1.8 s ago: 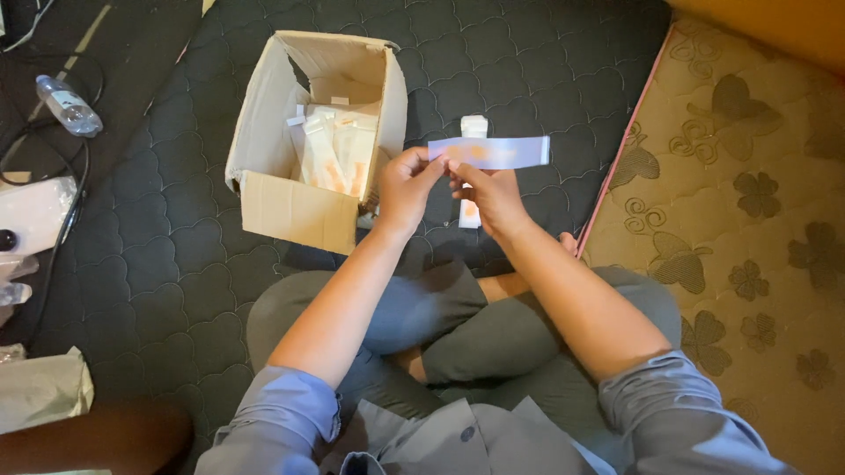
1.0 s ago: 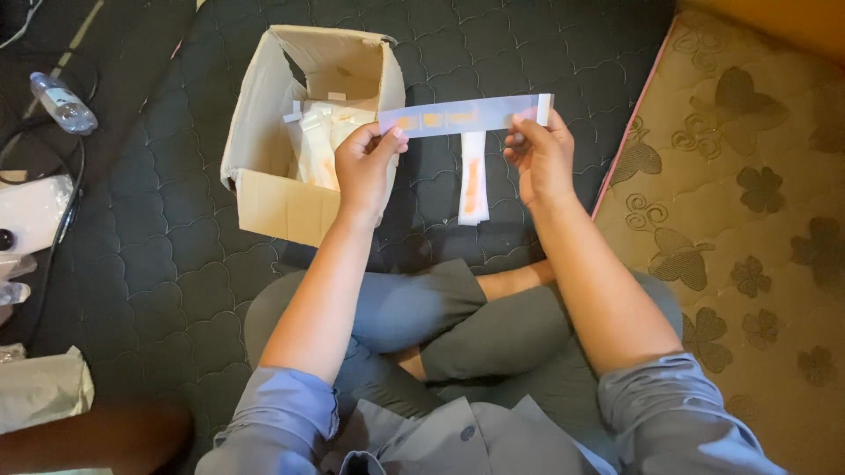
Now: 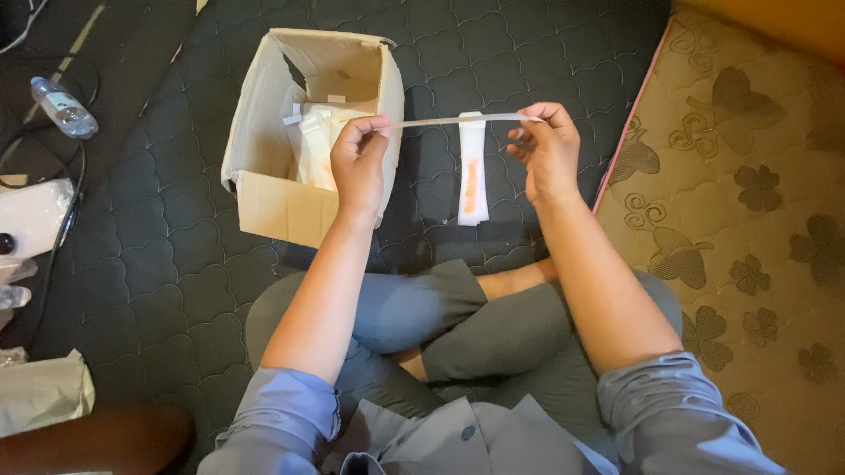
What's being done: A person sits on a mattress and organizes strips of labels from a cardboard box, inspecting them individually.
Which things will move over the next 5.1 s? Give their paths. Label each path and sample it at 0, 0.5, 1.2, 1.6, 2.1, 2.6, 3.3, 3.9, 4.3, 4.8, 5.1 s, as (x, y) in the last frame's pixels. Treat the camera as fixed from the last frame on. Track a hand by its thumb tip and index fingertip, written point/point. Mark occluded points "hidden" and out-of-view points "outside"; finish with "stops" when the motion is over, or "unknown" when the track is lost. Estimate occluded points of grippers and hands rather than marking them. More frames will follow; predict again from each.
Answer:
translucent strip with orange print: (462, 119) (461, 128) (465, 117) (506, 138) (486, 132) (451, 119) (403, 151) (444, 111) (452, 111) (486, 107) (515, 129)
left hand: (384, 132)/(386, 123) (388, 135)/(390, 123) (395, 132)/(387, 118) (429, 151)/(425, 141) (408, 142)/(407, 132) (377, 133)/(374, 123) (455, 153)/(446, 152) (386, 118)/(374, 113) (398, 123)/(389, 118) (434, 145)/(421, 138) (488, 192)/(477, 182)
right hand: (526, 121)/(528, 116) (538, 108)/(533, 110) (529, 108)/(534, 95) (455, 159)/(459, 150) (471, 146)/(474, 143) (503, 124)/(506, 120) (463, 156)/(469, 152) (501, 120)/(510, 117) (515, 112)/(519, 109) (531, 98)/(539, 89) (532, 95)/(542, 81)

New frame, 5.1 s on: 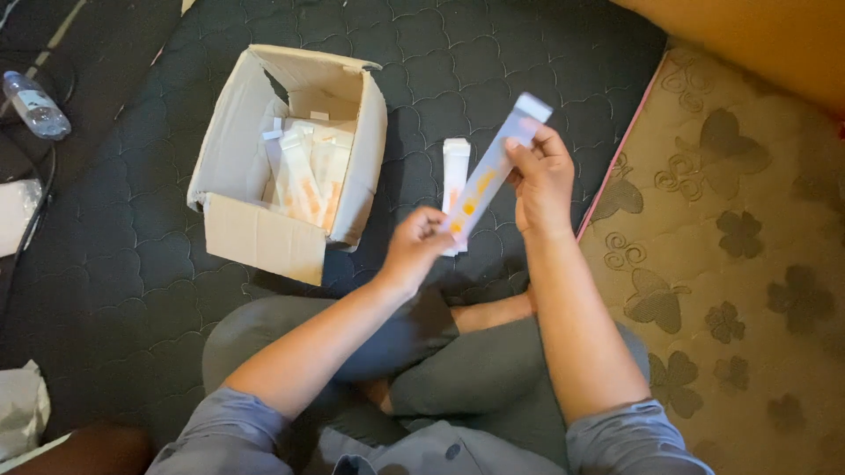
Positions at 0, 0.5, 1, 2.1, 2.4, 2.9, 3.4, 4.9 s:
translucent strip with orange print: (491, 174) (474, 186) (429, 193) (461, 158) (456, 170) (473, 199) (473, 194) (453, 195)
left hand: (460, 237)/(450, 224) (475, 248)/(469, 234) (422, 188)/(419, 187) (453, 227)/(446, 215) (454, 223)/(449, 211) (465, 255)/(461, 247) (464, 250)/(460, 242) (444, 239)/(435, 221)
right hand: (510, 142)/(521, 128) (475, 153)/(492, 150) (436, 182)/(433, 167) (458, 207)/(461, 156) (472, 206)/(466, 162) (486, 163)/(492, 158) (490, 155)/(492, 150) (463, 178)/(471, 159)

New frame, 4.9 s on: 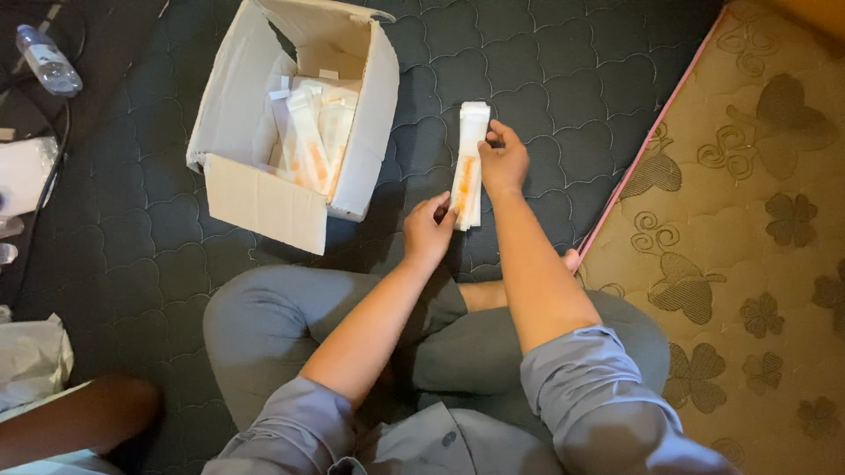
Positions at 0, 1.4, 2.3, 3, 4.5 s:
left hand: (456, 212)/(448, 193) (489, 258)/(479, 220) (289, 116)/(284, 112) (308, 159)/(298, 153) (274, 112)/(282, 113)
right hand: (481, 147)/(491, 126) (438, 171)/(460, 140) (309, 164)/(312, 139) (333, 146)/(333, 139) (312, 96)/(316, 92)

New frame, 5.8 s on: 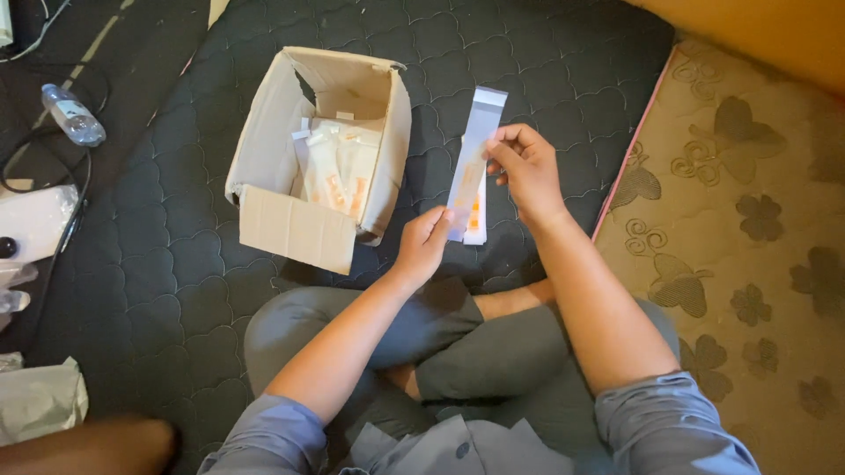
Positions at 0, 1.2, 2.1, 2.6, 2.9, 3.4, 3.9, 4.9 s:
translucent strip with orange print: (473, 164) (441, 189) (479, 172) (479, 169) (476, 164) (467, 169) (444, 178) (446, 185)
left hand: (448, 215)/(456, 232) (436, 167)/(437, 168) (458, 233)/(462, 230) (450, 227)/(454, 226) (450, 226)/(454, 225) (455, 204)/(455, 204) (432, 163)/(432, 153) (435, 170)/(433, 162)
right hand: (490, 143)/(491, 141) (453, 171)/(453, 165) (499, 137)/(499, 136) (496, 137)/(496, 135) (494, 139)/(494, 135) (482, 149)/(483, 144) (461, 167)/(461, 160) (457, 172)/(458, 171)

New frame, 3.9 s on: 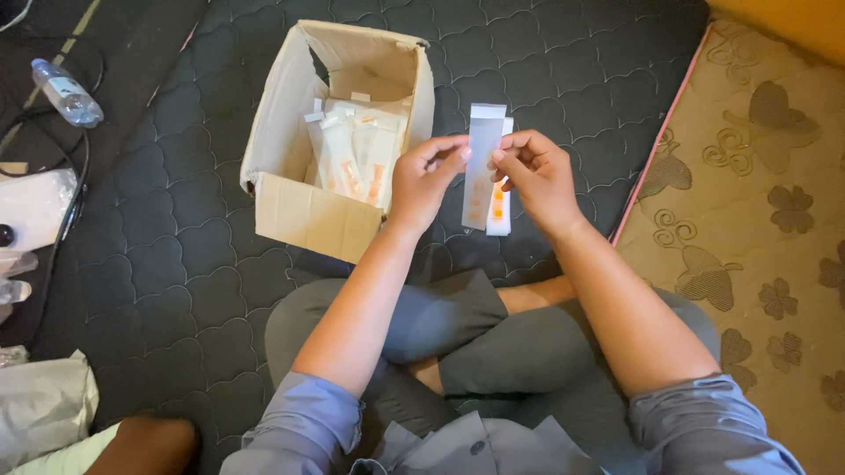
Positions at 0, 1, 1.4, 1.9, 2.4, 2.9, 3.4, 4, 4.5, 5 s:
translucent strip with orange print: (481, 166) (481, 174) (468, 173) (446, 168) (449, 174) (452, 173) (474, 173) (483, 164) stops
left hand: (471, 150)/(468, 139) (472, 157)/(469, 149) (452, 144)/(451, 137) (425, 130)/(423, 123) (430, 132)/(425, 124) (435, 137)/(431, 128) (461, 148)/(458, 141) (469, 228)/(465, 225) (476, 232)/(470, 228) (482, 237)/(472, 230)
right hand: (497, 155)/(497, 147) (493, 160)/(493, 158) (474, 178)/(478, 174) (455, 223)/(452, 216) (458, 240)/(447, 229) (462, 242)/(451, 232) (483, 168)/(486, 160) (500, 152)/(502, 148) (504, 152)/(508, 142) (504, 152)/(507, 137)

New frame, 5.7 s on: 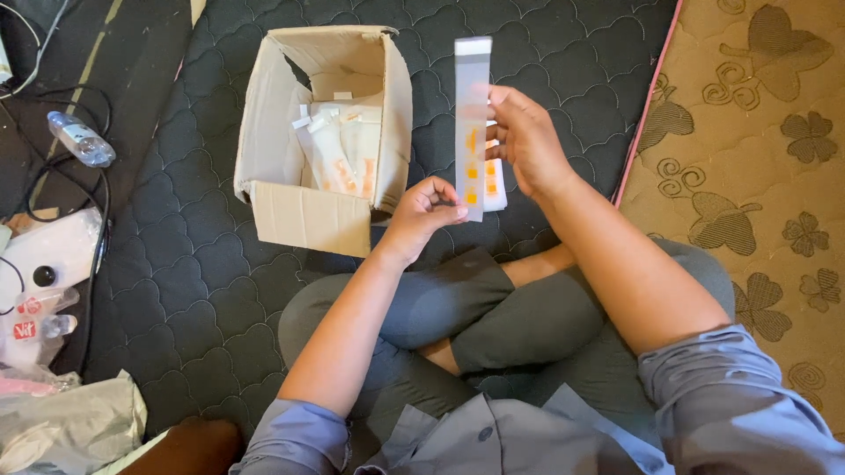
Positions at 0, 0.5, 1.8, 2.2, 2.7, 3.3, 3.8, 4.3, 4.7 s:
translucent strip with orange print: (471, 131) (472, 141) (466, 116) (469, 124) (483, 127) (447, 103) (423, 134) (445, 107) (461, 103)
left hand: (465, 211)/(453, 202) (468, 210)/(458, 192) (452, 186)/(452, 181) (455, 193)/(457, 190) (462, 201)/(461, 202) (386, 125)/(384, 123) (459, 142)/(440, 128) (377, 126)/(372, 122) (389, 128)/(385, 123)
right hand: (492, 96)/(475, 102) (485, 107)/(485, 105) (465, 161)/(464, 133) (480, 141)/(481, 123) (500, 110)/(505, 101) (501, 103)/(506, 95) (467, 137)/(476, 129) (497, 110)/(504, 102) (497, 110)/(500, 103)

